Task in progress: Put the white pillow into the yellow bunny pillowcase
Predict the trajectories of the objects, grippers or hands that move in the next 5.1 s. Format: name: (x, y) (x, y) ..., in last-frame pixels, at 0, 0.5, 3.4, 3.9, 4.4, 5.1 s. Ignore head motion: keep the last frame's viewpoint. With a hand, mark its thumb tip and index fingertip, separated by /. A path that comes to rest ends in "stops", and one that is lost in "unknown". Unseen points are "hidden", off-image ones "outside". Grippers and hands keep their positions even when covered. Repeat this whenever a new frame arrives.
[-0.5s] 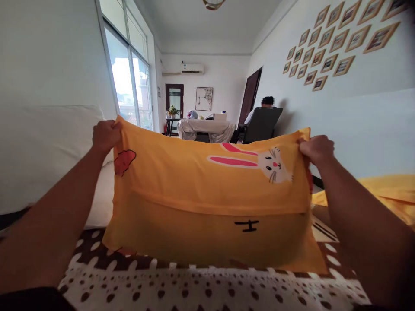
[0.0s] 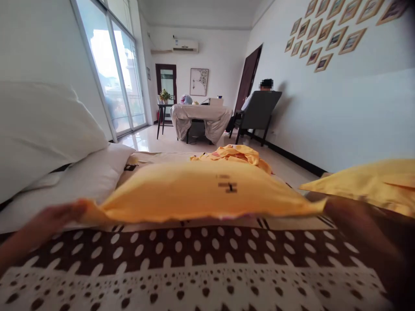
pillow in yellow bunny pillowcase: (208, 202) (207, 211) hidden hidden (197, 236) (200, 232)

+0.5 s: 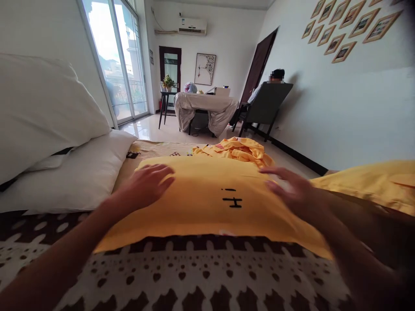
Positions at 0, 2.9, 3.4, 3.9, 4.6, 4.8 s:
pillow in yellow bunny pillowcase: (211, 200) hidden hidden (198, 225) stops

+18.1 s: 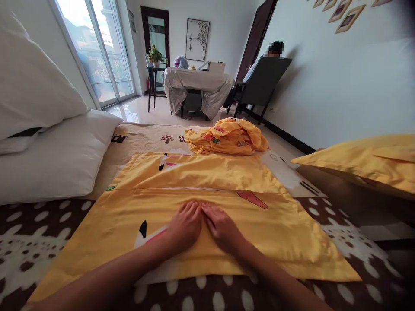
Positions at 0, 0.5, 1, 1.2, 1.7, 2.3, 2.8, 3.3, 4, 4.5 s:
left hand: (201, 219)/(204, 210) (157, 219)/(166, 202) (146, 217)/(151, 200) (136, 220)/(143, 204) (143, 252)/(151, 226) (191, 246)/(197, 222) (150, 230)/(165, 209) (193, 175)/(195, 171) (182, 162)/(185, 157) (138, 159)/(135, 154)
right hand: (205, 218)/(198, 207) (252, 214)/(247, 202) (269, 218)/(266, 203) (277, 218)/(277, 205) (269, 235)/(268, 217) (213, 238)/(207, 219) (239, 227)/(233, 209) (195, 176)/(193, 172) (204, 163)/(202, 158) (251, 164)/(255, 160)

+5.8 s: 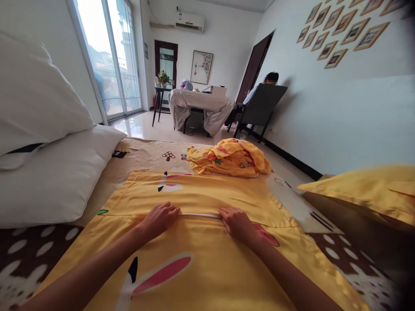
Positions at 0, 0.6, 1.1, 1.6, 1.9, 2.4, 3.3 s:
left hand: (175, 216)/(178, 216) (164, 218)/(167, 220) (188, 202)/(190, 193) (188, 197)/(192, 192) (185, 186)/(184, 178) (136, 178)/(134, 170) (140, 195)/(140, 186)
right hand: (224, 218)/(219, 215) (230, 218)/(229, 221) (207, 202)/(204, 193) (206, 198)/(200, 193) (206, 189)/(207, 181) (259, 188)/(265, 183) (257, 205)/(258, 197)

